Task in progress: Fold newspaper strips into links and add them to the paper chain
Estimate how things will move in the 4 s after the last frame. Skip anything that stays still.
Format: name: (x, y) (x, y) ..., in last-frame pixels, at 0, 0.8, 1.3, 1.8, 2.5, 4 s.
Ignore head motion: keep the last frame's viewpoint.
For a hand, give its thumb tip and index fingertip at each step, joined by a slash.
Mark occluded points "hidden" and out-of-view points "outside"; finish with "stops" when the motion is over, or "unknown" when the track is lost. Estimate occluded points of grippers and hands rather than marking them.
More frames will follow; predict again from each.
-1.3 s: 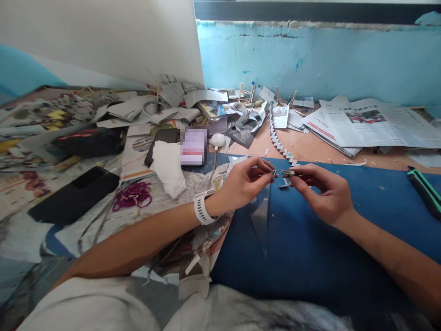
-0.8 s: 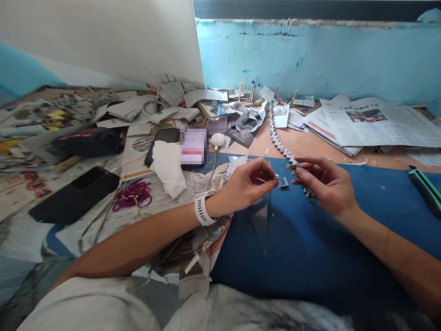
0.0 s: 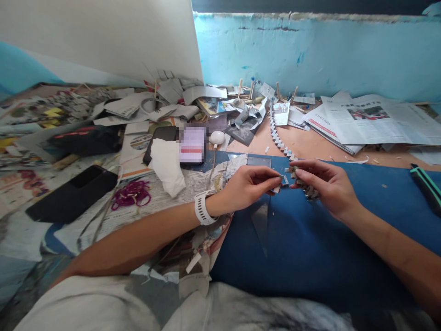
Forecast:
right hand: (297, 172)/(292, 165) (293, 176)/(289, 169) (294, 176)/(288, 169) (292, 180)/(287, 171) (291, 183)/(285, 173) (301, 190)/(288, 185)

